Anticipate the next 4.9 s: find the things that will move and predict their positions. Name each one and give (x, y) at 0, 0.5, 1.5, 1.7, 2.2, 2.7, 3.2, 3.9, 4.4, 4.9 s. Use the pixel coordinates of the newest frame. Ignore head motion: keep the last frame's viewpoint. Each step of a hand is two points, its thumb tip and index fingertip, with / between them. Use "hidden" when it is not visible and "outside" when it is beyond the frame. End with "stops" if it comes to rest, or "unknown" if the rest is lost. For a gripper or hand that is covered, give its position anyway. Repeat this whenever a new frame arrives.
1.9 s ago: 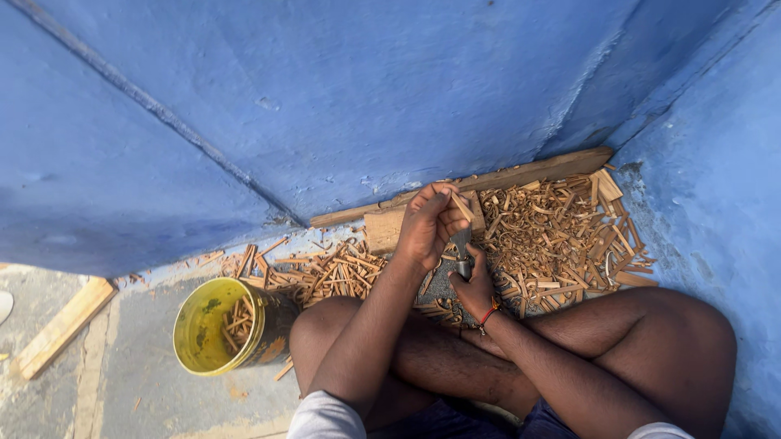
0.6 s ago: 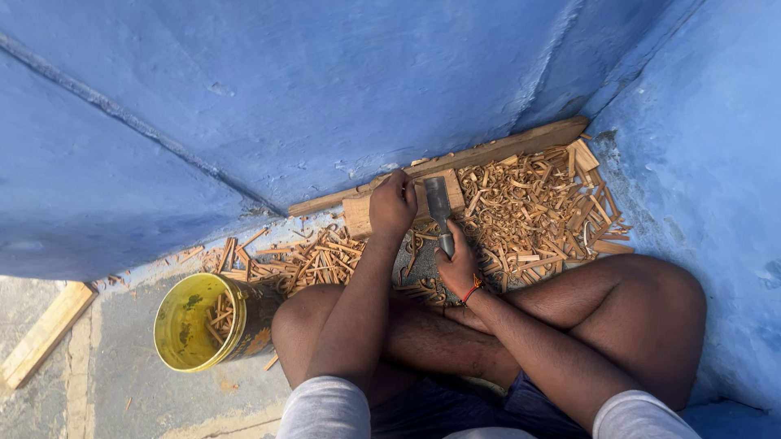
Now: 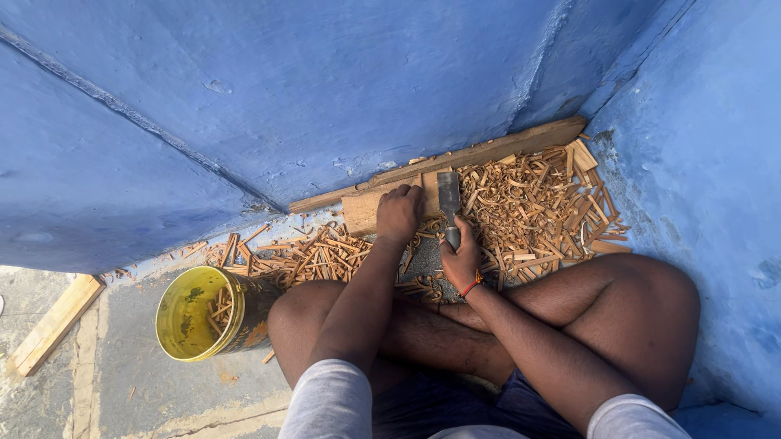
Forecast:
wide metal chisel: (450, 207) (450, 210) (437, 212) (434, 211) (432, 207) (429, 213) (454, 207) (451, 200) (432, 212) (431, 217)
small thin wooden stick: (422, 183) (422, 180) (420, 176) (420, 176) (420, 176) hidden hidden hidden (424, 187) (429, 211)
left hand: (421, 199)/(418, 194) (423, 199)/(424, 192) (434, 224)/(430, 193) (432, 221)/(427, 190) (431, 212)/(425, 192) (427, 211)/(426, 188) (413, 205)/(414, 185) (423, 187)/(423, 170) (422, 198)/(423, 172) (425, 199)/(424, 194)
right hand: (443, 242)/(455, 217) (442, 244)/(460, 217) (444, 244)/(441, 223) (442, 241)/(439, 224) (438, 232)/(436, 211) (435, 242)/(436, 221) (448, 235)/(457, 211) (439, 231)/(452, 210) (430, 239)/(437, 217) (430, 250)/(433, 228)

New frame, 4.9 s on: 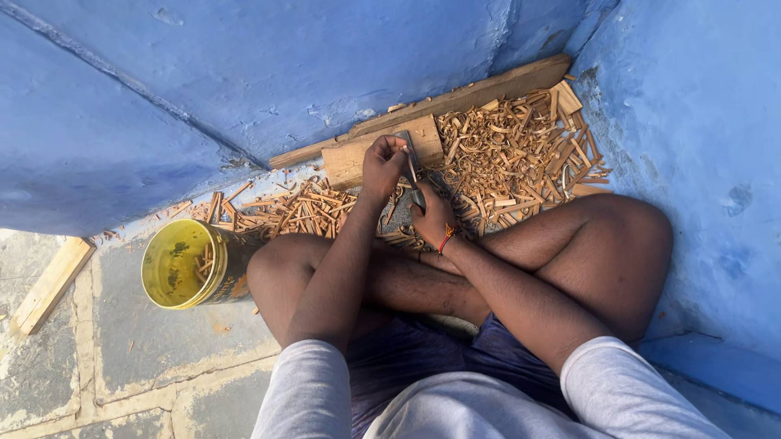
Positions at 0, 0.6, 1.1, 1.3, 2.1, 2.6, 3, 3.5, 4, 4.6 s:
wide metal chisel: (412, 171) (407, 169) (405, 170) (404, 171) (398, 168) (404, 159) (400, 155) (401, 160) (378, 164) (397, 142)
small thin wooden stick: (410, 165) (373, 158) hidden hidden hidden hidden hidden hidden hidden hidden
small thin wooden stick: hidden hidden hidden hidden hidden hidden hidden (501, 119) (429, 163) (407, 151)
left hand: (406, 151)/(405, 146) (380, 155)/(380, 154) (174, 248)/(182, 241) (193, 250)/(188, 239) (685, 269)/(715, 249) (536, 113)/(537, 109) (527, 121)/(520, 106) (512, 115)/(514, 106) (424, 158)/(427, 156) (405, 146)/(406, 142)
right hand: (412, 205)/(415, 182) (411, 208)/(413, 185) (401, 210)/(410, 190) (399, 211)/(409, 192) (391, 204)/(403, 188) (393, 191)/(405, 178) (394, 192)/(401, 180) (393, 203)/(393, 192) (379, 202)/(384, 190) (392, 183)/(390, 172)

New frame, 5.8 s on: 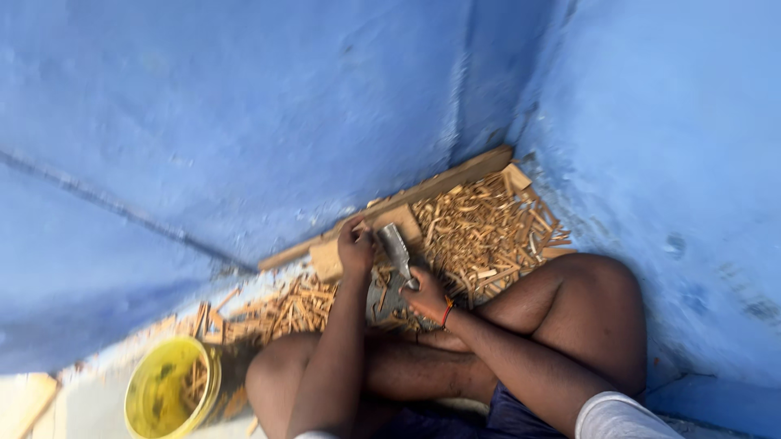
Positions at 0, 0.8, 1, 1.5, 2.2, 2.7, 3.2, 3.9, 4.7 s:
wide metal chisel: (399, 256) (421, 238) (405, 247) (425, 235) (406, 248) stops
small thin wooden stick: (365, 227) (373, 232) (376, 235) (385, 237) (376, 225) stops
left hand: (369, 230)/(363, 218) (374, 233)/(371, 224) (374, 234)/(370, 223) (374, 234)/(372, 226) (382, 234)/(374, 235) (387, 236)/(379, 226) (373, 228)/(372, 222) (381, 240)/(384, 233) (381, 240)/(383, 233)
right hand: (399, 290)/(402, 272) (415, 270)/(417, 252) (406, 279)/(409, 257) (419, 264)/(421, 253) (406, 268)/(402, 254) (411, 268)/(407, 249) (410, 274)/(407, 258) (410, 277)/(410, 263) (408, 276)/(410, 264)

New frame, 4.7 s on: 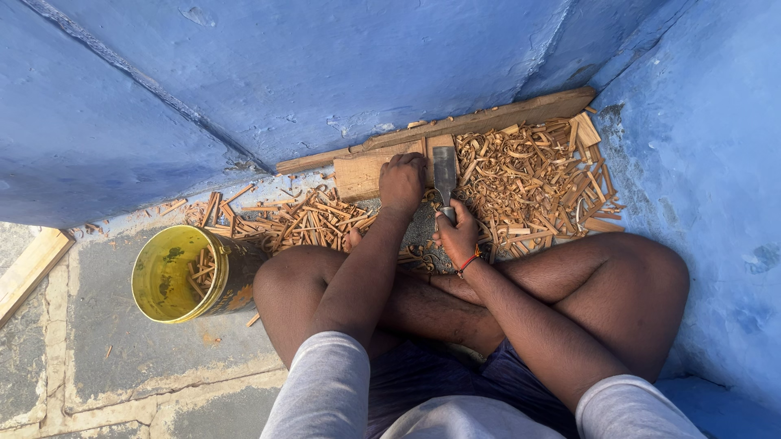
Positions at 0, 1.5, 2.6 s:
wide metal chisel: (445, 185) (446, 186) (450, 206)
left hand: (419, 169)/(423, 162) (419, 170)/(422, 158) (454, 190)/(454, 180)
right hand: (437, 214)/(441, 202) (439, 217)/(445, 203) (442, 237)/(449, 213)

